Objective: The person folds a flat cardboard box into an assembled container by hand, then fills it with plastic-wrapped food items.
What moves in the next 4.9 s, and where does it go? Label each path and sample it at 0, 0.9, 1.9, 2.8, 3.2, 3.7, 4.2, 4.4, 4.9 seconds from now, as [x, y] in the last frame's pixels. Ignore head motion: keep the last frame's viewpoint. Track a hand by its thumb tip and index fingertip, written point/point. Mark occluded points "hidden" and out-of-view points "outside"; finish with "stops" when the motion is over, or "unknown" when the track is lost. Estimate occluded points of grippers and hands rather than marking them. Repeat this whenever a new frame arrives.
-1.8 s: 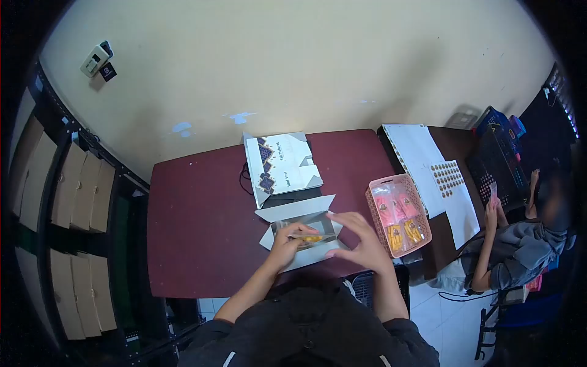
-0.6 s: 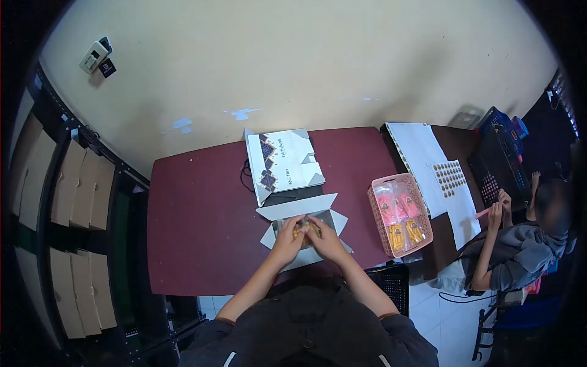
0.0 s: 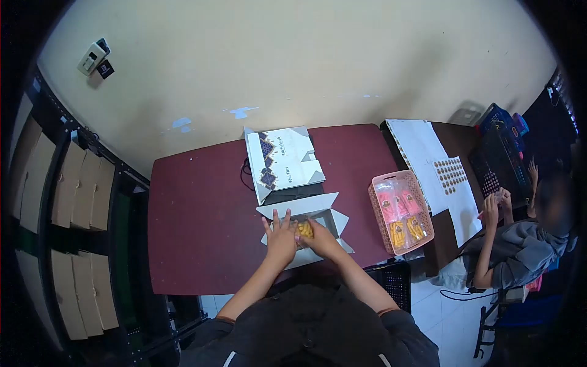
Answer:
clear bag of yellow snack sticks: [397, 234] [397, 234] [397, 234] [415, 229] [400, 200] [352, 213] [355, 209] [361, 212] [361, 212]
left hand: [297, 236]/[296, 223] [295, 237]/[300, 230] [368, 236]/[374, 227] [410, 233]/[411, 239] [390, 219]/[388, 218] [352, 217]/[343, 202] [350, 213]/[344, 200] [359, 223]/[349, 202] [364, 228]/[349, 201]
right hand: [296, 239]/[309, 219] [298, 227]/[306, 223] [386, 223]/[385, 218] [413, 236]/[425, 224] [413, 218]/[419, 204] [357, 217]/[350, 202] [365, 207]/[354, 203] stops

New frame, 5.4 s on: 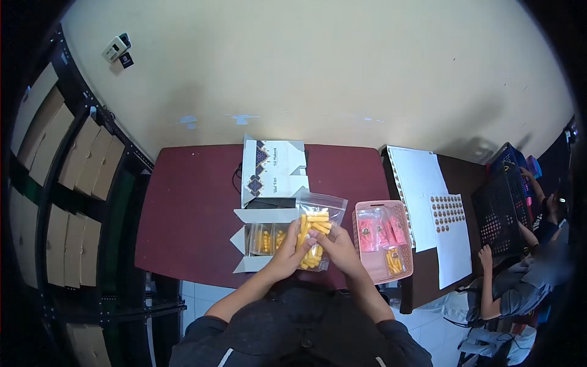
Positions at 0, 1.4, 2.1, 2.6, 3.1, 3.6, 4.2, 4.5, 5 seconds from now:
clear bag of yellow snack sticks: [316, 232] [307, 248] [296, 232] [296, 241] [304, 249] [291, 239] [287, 246] [300, 227] [283, 246]
left hand: [313, 240]/[306, 219] [303, 232]/[303, 230] [300, 234]/[291, 212] [309, 244]/[305, 236] [296, 240]/[309, 236] [283, 219]/[296, 220] [282, 224]/[296, 214] [284, 234]/[281, 213] [270, 228]/[268, 217]
right hand: [316, 229]/[308, 223] [319, 231]/[316, 230] [317, 231]/[312, 220] [311, 235]/[316, 222] [327, 240]/[323, 238] [318, 241]/[306, 215] [309, 235]/[309, 227] [313, 229]/[318, 226] [292, 245]/[293, 230]

